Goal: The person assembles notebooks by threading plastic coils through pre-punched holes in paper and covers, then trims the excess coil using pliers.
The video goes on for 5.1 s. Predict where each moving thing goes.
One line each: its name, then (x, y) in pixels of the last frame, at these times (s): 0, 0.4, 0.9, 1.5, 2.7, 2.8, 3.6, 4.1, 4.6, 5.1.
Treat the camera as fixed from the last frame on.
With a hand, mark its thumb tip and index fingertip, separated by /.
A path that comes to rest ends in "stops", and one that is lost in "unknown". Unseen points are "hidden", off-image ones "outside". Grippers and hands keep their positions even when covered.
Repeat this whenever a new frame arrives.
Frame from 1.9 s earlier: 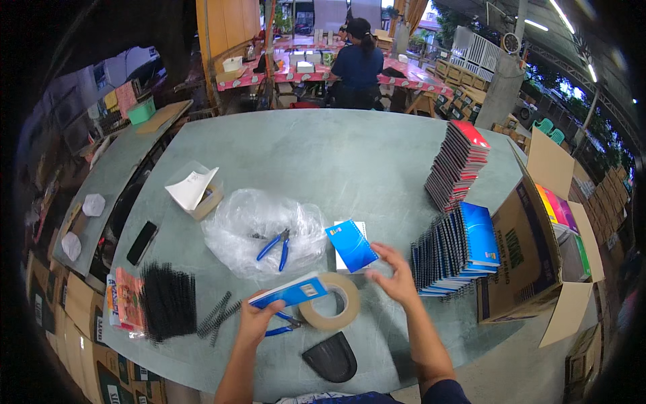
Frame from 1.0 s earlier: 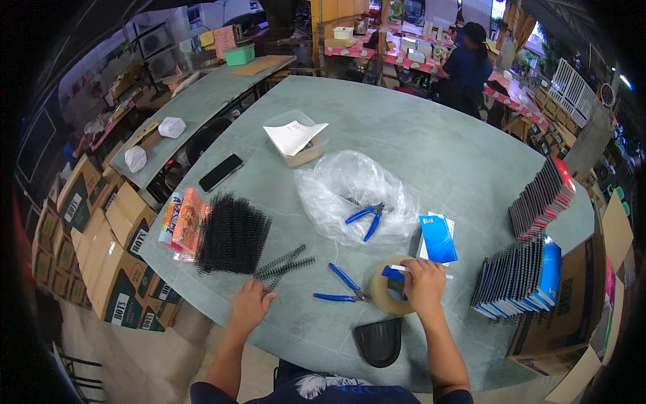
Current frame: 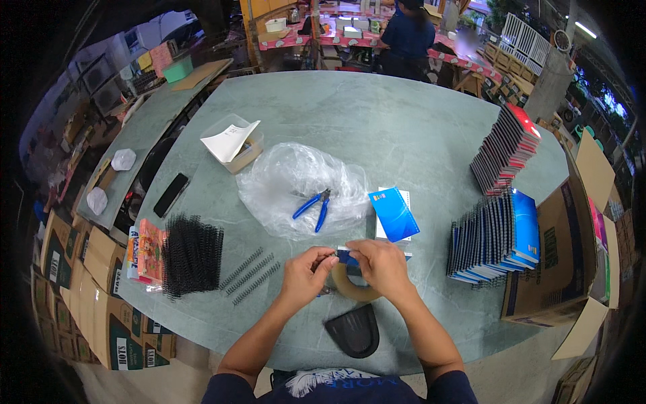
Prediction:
blue pocket notebook: (371, 256) (372, 255) (370, 256) (374, 255) (381, 267) (380, 267) (376, 271) (364, 266) (393, 274) (544, 214)
black rounded rubber pad: (353, 330) (353, 330) (353, 330) (331, 273) (369, 267) (366, 256) (350, 336) stops
black spiral coil: (327, 265) (324, 258) (327, 253) (313, 243) (381, 265) (381, 264) (380, 268) (358, 261) (397, 267) (544, 222)
left hand: (332, 260)/(330, 253) (322, 262)/(319, 250) (326, 260)/(323, 246) (325, 275)/(314, 248) (357, 272)/(374, 253) (356, 265)/(373, 246) (371, 277)/(374, 259) (393, 282)/(401, 270) (384, 268)/(397, 245) (525, 222)/(541, 202)
right hand: (357, 255)/(350, 247) (352, 257)/(347, 249) (345, 256)/(346, 244) (382, 259)/(383, 250) (375, 275)/(370, 261) (375, 274)/(370, 261) (382, 275)/(377, 263) (383, 278)/(377, 271) (399, 276)/(396, 270) (549, 249)/(553, 236)

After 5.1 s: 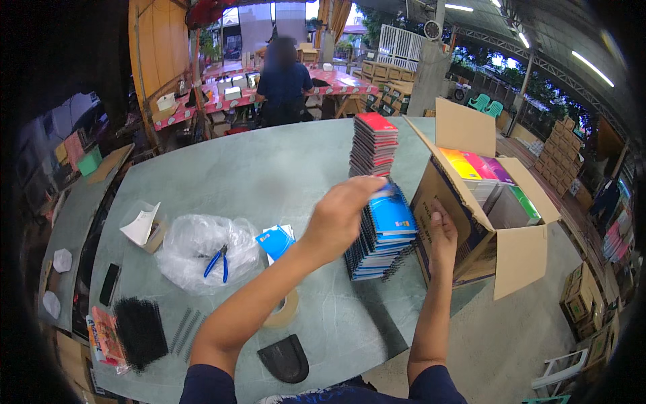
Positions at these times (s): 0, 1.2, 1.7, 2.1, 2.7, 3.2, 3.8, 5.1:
blue pocket notebook: (381, 192) (388, 206) stops
blue pocket notebook: hidden (282, 250) (280, 240) (292, 254) (263, 295) (262, 299) (260, 287) (258, 286)
black spiral coil: (180, 329) (180, 329) (180, 329) (180, 329) (180, 329) (180, 329) (173, 319) (229, 296)
left hand: (364, 207)/(372, 184) (292, 273)/(290, 267) (294, 265)/(290, 253) (276, 263)/(273, 257) (261, 305)/(255, 297) (239, 324)/(234, 315) (170, 312)/(172, 307) (225, 301)/(222, 298)
right hand: (428, 215)/(430, 203) (411, 401)/(390, 402) (314, 290)/(306, 282) (318, 275)/(328, 259) (273, 298)/(272, 288) (254, 303)/(249, 295) (245, 291)/(246, 284) (241, 295)/(239, 289)

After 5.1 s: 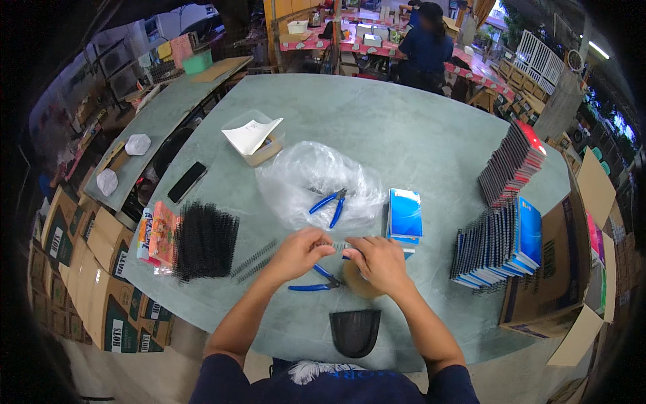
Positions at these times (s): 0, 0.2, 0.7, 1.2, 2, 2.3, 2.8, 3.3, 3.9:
blue pocket notebook: (378, 251) (376, 253) (371, 252) (371, 259) (384, 262) (391, 264) (391, 263) (373, 263) (388, 272)
black rounded rubber pad: (354, 332) (354, 332) (341, 281) (343, 264) (373, 277) (382, 258) (366, 339) stops
black spiral coil: (334, 245) (332, 247) (330, 242) (361, 247) (345, 245) (386, 258) (374, 254) (363, 257) (373, 263)
left hand: (331, 251)/(327, 245) (329, 247)/(323, 243) (332, 283)/(325, 260) (333, 257)/(343, 236) (361, 266)/(371, 249) (366, 260)/(375, 242) (390, 292)/(397, 273) (399, 275)/(405, 265) (396, 279)/(406, 267)
right hand: (352, 251)/(352, 244) (348, 247)/(352, 241) (376, 254)/(377, 246) (375, 259)/(376, 251) (386, 269)/(383, 258) (388, 270)/(385, 258) (389, 271)/(388, 258) (389, 272)/(387, 261) (391, 275)/(391, 266)

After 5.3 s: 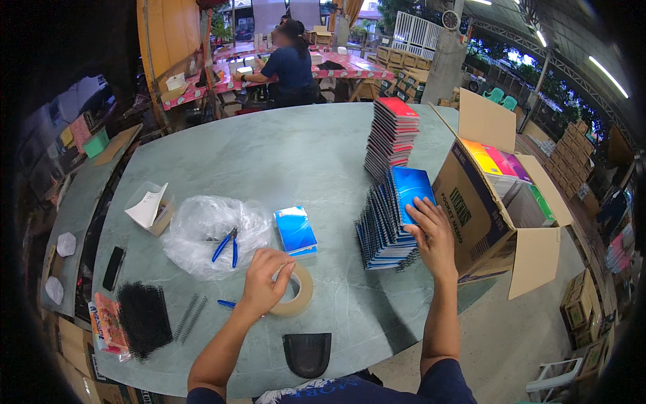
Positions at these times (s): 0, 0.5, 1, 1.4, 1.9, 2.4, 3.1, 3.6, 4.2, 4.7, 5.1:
blue pocket notebook: (295, 228) (295, 228) (319, 256) (284, 279) (286, 276) (283, 280) (282, 282) (280, 283) (277, 287) (279, 289) (283, 286)
black spiral coil: (186, 317) (186, 317) (186, 317) (187, 312) (212, 311) (248, 288) (244, 285) (246, 290) (244, 291) (245, 291) (249, 286)
left hand: (289, 265)/(289, 261) (298, 249)/(294, 245) (288, 267)/(289, 259) (188, 335)/(184, 329) (205, 292)/(202, 281) (258, 293)/(252, 286) (247, 287)/(242, 277) (250, 293)/(245, 289) (252, 298)/(245, 289) (249, 291)/(249, 289) (254, 289)/(254, 292)
right hand: (408, 225)/(408, 206) (392, 303)/(376, 288) (317, 276)/(320, 247) (290, 279)/(288, 274) (277, 278)/(276, 272) (267, 282)/(265, 277) (271, 286)/(266, 281) (270, 286)/(260, 281) (267, 327)/(253, 317) outside outside

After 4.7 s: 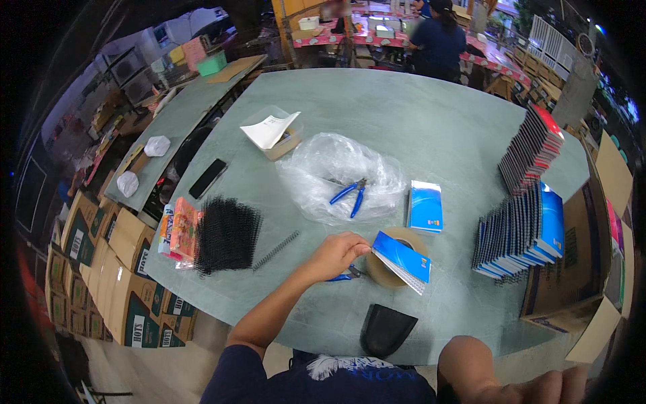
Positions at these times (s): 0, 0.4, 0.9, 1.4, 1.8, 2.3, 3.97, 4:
blue pocket notebook: (402, 260) (407, 258) (418, 254) (422, 254) (398, 243) (401, 251) (409, 257) (407, 255)
black rounded rubber pad: (386, 330) (386, 330) (386, 330) (386, 330) (387, 311) (374, 277) (388, 320) (388, 320)
black spiral coil: (365, 247) (376, 245) (386, 243) (387, 227) (356, 231) (357, 234) (403, 251) (400, 249)
left hand: (368, 250)/(367, 247) (375, 249)/(372, 251) (377, 247)/(376, 245) (385, 296)/(378, 280) (382, 300)/(378, 282) (362, 263)/(370, 247) (419, 269)/(426, 255) (420, 267)/(427, 254)

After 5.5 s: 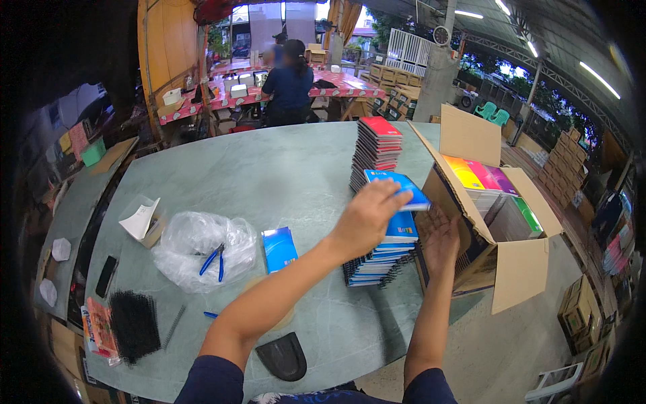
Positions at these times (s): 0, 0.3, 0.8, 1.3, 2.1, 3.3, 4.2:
blue pocket notebook: (397, 189) (395, 210) stops
blue pocket notebook: (280, 249) (280, 249) (282, 248) (283, 255) (273, 273) (259, 294) (260, 291)
black spiral coil: (376, 192) (376, 211) stops
black spiral coil: (174, 326) (174, 326) (174, 326) (174, 326) (174, 326) (174, 326) (205, 308)
left hand: (392, 220)/(401, 200) (392, 236)/(386, 207) (299, 251)/(297, 244) (293, 277)/(293, 275) (243, 285)/(234, 272) (179, 346)/(173, 340) (219, 314)/(210, 306)
right hand: (450, 218)/(437, 207) (419, 224)/(416, 212) (415, 250)/(430, 227) (303, 283)/(296, 255) (297, 270)/(295, 264) (258, 297)/(251, 291) (242, 300)/(244, 289)

